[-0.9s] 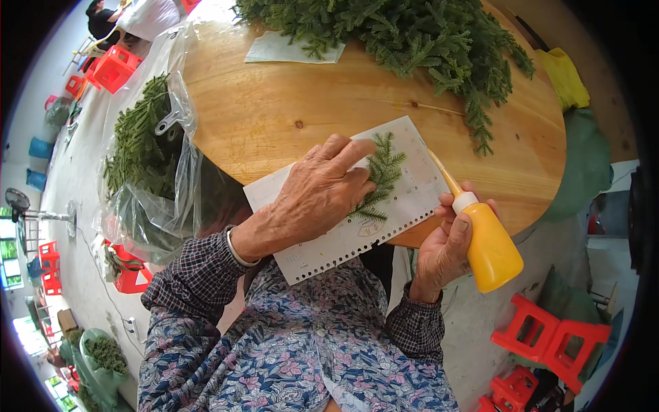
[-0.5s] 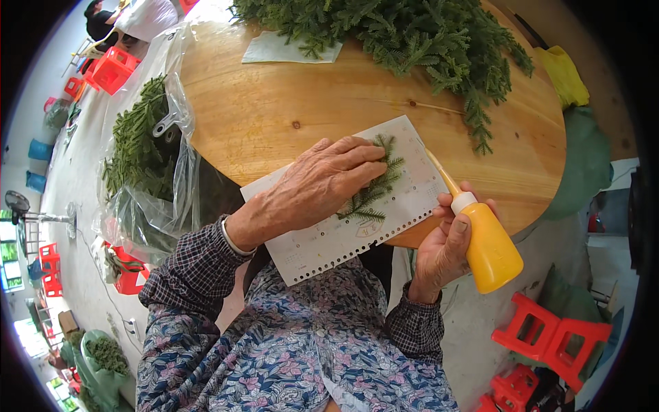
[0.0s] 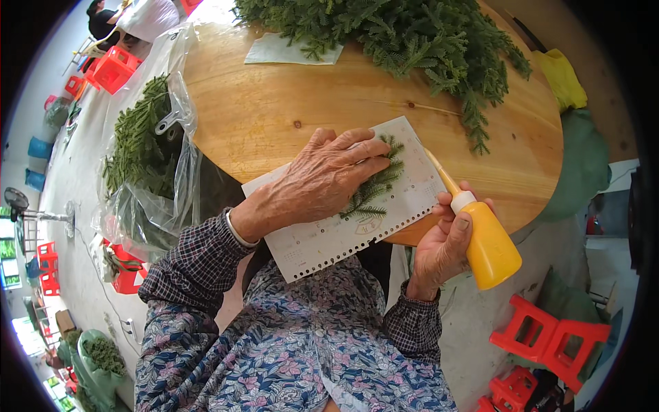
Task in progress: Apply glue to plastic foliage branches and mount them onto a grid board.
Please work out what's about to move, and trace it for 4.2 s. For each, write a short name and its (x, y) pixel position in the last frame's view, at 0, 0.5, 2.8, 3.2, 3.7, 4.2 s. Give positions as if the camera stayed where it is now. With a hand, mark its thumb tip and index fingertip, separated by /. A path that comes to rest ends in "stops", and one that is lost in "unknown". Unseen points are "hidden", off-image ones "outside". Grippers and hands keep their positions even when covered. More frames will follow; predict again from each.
yellow glue squeeze bottle: (487, 242) (494, 240) (492, 221) (493, 225) (492, 231) (492, 241)
green plastic fir sprig: (379, 180) (388, 183) hidden (394, 182) stops
right hand: (464, 214)/(490, 197) (479, 218)/(493, 200) (458, 196)/(480, 178) (456, 199)/(481, 182) (455, 204)/(482, 187) (449, 210)/(481, 196)

